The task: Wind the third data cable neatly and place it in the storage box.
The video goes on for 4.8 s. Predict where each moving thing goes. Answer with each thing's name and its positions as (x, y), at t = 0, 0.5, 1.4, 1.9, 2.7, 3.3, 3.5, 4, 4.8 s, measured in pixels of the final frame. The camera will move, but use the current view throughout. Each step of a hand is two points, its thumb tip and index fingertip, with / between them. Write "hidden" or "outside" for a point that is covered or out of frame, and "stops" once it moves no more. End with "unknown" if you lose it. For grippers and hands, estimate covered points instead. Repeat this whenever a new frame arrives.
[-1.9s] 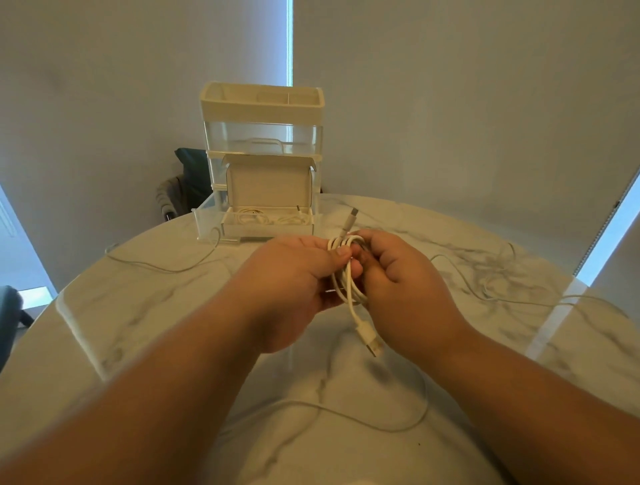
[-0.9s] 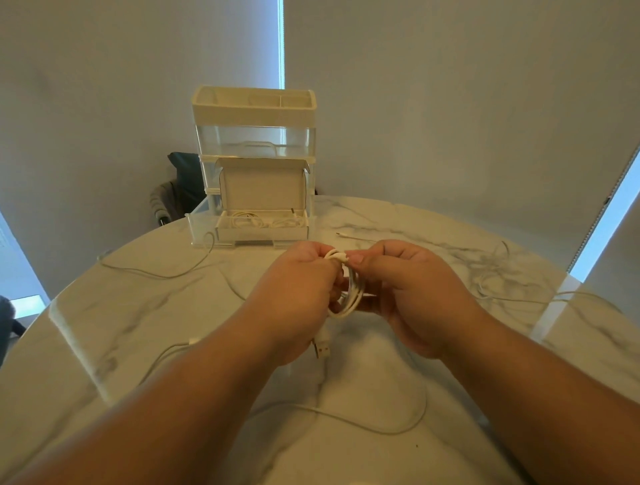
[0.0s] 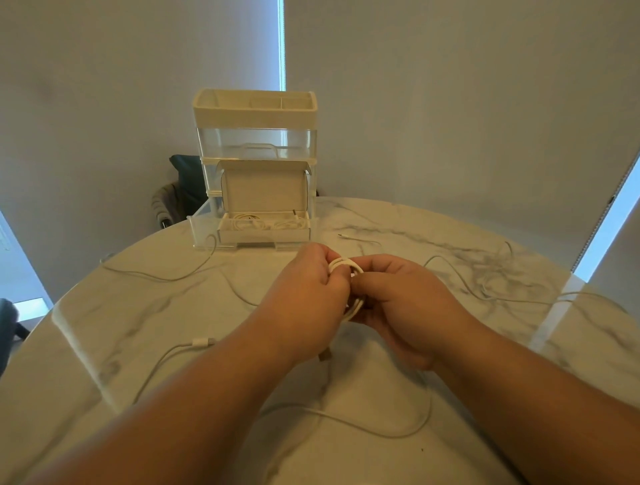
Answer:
white USB-A data cable: (349, 290) (348, 292) (347, 308) (320, 257) (329, 269) (332, 275) (332, 274) (334, 270) (340, 250)
left hand: (346, 258)/(347, 264) (344, 264)/(345, 268) (331, 267)/(334, 280) (295, 230)/(309, 250) (310, 236)/(327, 259) (314, 244)/(329, 250) (315, 246)/(330, 247) (315, 255)/(327, 262) (329, 235)/(330, 234)
right hand: (345, 287)/(329, 281) (356, 267)/(348, 250) (348, 267)/(354, 245) (315, 291)/(313, 280) (331, 278)/(315, 262) (335, 297)/(334, 261) (339, 304)/(343, 254) (326, 299)/(324, 260) (363, 249)/(363, 250)

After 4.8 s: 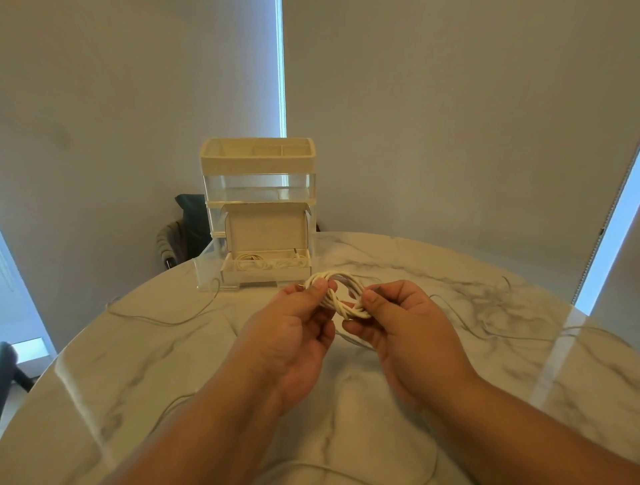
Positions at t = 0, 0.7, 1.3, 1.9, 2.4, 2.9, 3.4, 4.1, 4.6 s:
white USB-A data cable: (340, 294) (344, 285) (337, 286) (348, 303) (340, 308) (331, 312) (290, 270) (238, 253) (246, 261)
left hand: (329, 281)/(330, 277) (318, 274)/(332, 274) (295, 277)/(295, 272) (319, 294)/(325, 282) (319, 302)/(323, 295) (309, 306)/(315, 296) (259, 257)/(265, 249) (221, 275)/(207, 259) (221, 276)/(209, 260)
right hand: (362, 293)/(362, 295) (369, 287)/(368, 290) (374, 286)/(372, 288) (372, 289)/(374, 271) (348, 328)/(360, 272) (335, 338)/(345, 287) (296, 289)/(312, 254) (242, 257)/(252, 236) (258, 254)/(261, 250)

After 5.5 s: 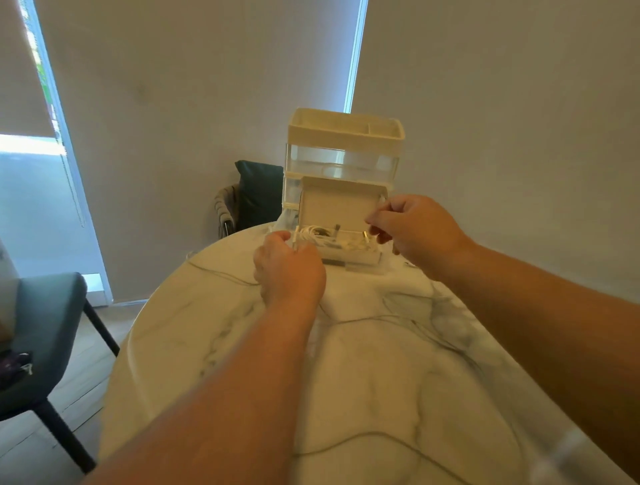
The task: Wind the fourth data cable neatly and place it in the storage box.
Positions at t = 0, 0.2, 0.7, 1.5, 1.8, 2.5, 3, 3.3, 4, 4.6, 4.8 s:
thin white USB-C data cable: (430, 459) (430, 459) (430, 459) (472, 402) (462, 349) (515, 394) (528, 399) (542, 400) (490, 433) (452, 434) (468, 384)
left hand: (299, 242)/(288, 230) (311, 236)/(302, 217) (425, 375)/(409, 367) (412, 386)/(425, 393) (405, 326)/(421, 335) (449, 368)/(426, 374) (383, 312)/(385, 319) (342, 321)/(337, 292) (378, 311)/(379, 313) (373, 310)/(394, 310) (377, 307)/(384, 286)
right hand: (370, 216)/(368, 227) (434, 256)/(424, 269) (460, 377)/(455, 369) (458, 344)/(433, 314) (459, 328)/(435, 311) (489, 310)/(465, 299) (512, 312)/(499, 310) (497, 322)/(485, 309) (444, 326)/(436, 308) (468, 332)/(444, 350) (510, 365)/(499, 394)

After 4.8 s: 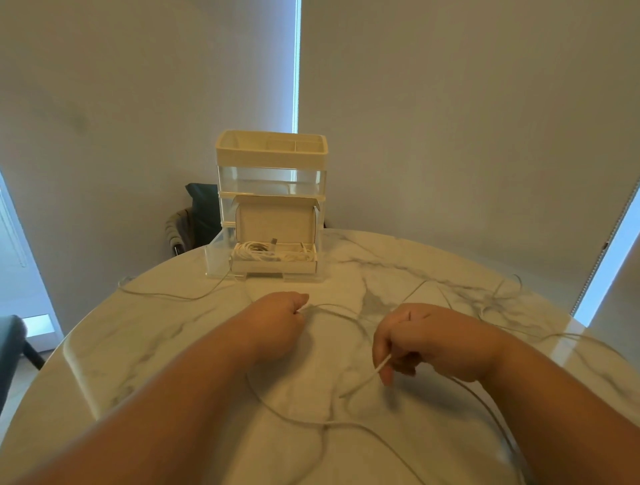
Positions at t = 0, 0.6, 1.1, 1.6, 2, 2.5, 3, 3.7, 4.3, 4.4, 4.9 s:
thin white USB-C data cable: (375, 373) (375, 256) (367, 237) (338, 213) (362, 175) (354, 173) (345, 272) (371, 287) (377, 290) (394, 289) (374, 270)
left hand: (300, 313)/(310, 292) (359, 366)/(357, 368) (359, 290)/(375, 294) (315, 251)/(331, 249) (296, 245)/(291, 236) (265, 234)/(278, 225) (311, 266)/(315, 257) (337, 278)/(332, 274) (358, 298)/(378, 317) (363, 317)/(381, 333) (355, 298)/(351, 316)
right hand: (389, 349)/(380, 376) (396, 286)/(401, 300) (361, 296)/(353, 294) (346, 262)/(319, 261) (350, 213)/(348, 223) (360, 181)/(371, 174) (338, 233)/(336, 235) (371, 289)/(360, 282) (370, 292)/(368, 281) (370, 287)/(369, 271) (382, 264)/(379, 257)

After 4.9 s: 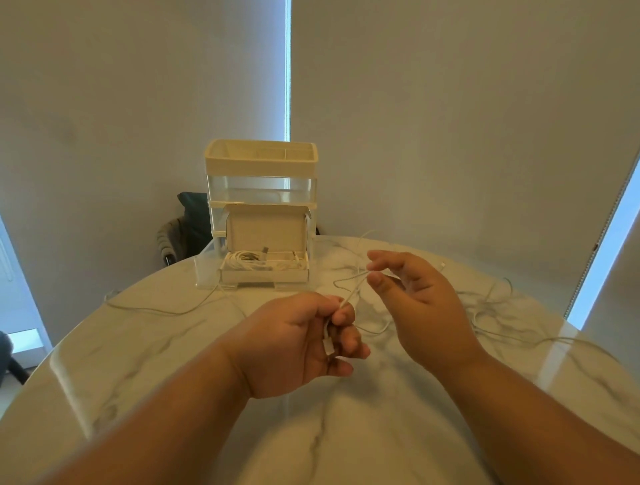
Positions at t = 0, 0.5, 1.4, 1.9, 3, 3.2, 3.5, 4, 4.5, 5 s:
thin white USB-C data cable: (363, 279) (360, 283) (350, 303) (352, 296) (331, 282) (337, 271) (357, 279) (365, 289) (351, 291) (316, 332)
left hand: (344, 309)/(340, 328) (324, 283)/(350, 280) (338, 325)/(348, 297) (348, 315)/(373, 328) (324, 282)/(340, 288) (325, 288)/(331, 293) (341, 302)/(343, 315) (348, 310)/(362, 327) (331, 273)/(347, 282) (282, 250)/(294, 247)
right hand: (371, 273)/(368, 266) (371, 279)/(364, 278) (349, 304)/(345, 293) (353, 297)/(356, 277) (323, 371)/(346, 383) (360, 301)/(353, 299) (370, 278)/(356, 264) (376, 276)/(363, 279) (356, 292)/(342, 292) (315, 342)/(299, 359)

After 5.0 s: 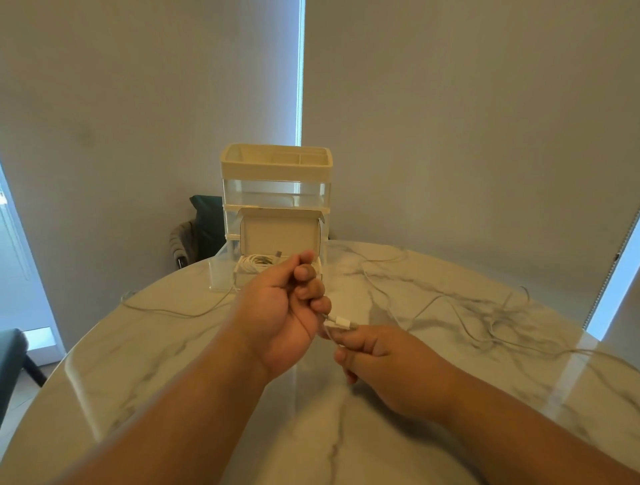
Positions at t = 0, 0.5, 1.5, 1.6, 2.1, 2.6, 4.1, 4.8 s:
thin white USB-C data cable: (335, 338) (326, 340) (325, 337) (330, 337) (350, 321) (357, 324) (368, 298) (354, 292)
left hand: (301, 255)/(314, 252) (281, 255)/(300, 249) (305, 268)/(326, 265) (319, 281)/(340, 281) (354, 312)/(358, 338) (355, 324)/(364, 350) (355, 307)/(365, 328) (316, 271)/(309, 281)
right hand: (333, 348)/(318, 365) (331, 350)/(322, 355) (331, 349)/(329, 353) (335, 346)/(331, 346) (350, 328)/(340, 344) (358, 322)/(352, 338) (381, 299)/(370, 301) (367, 309)/(351, 311)

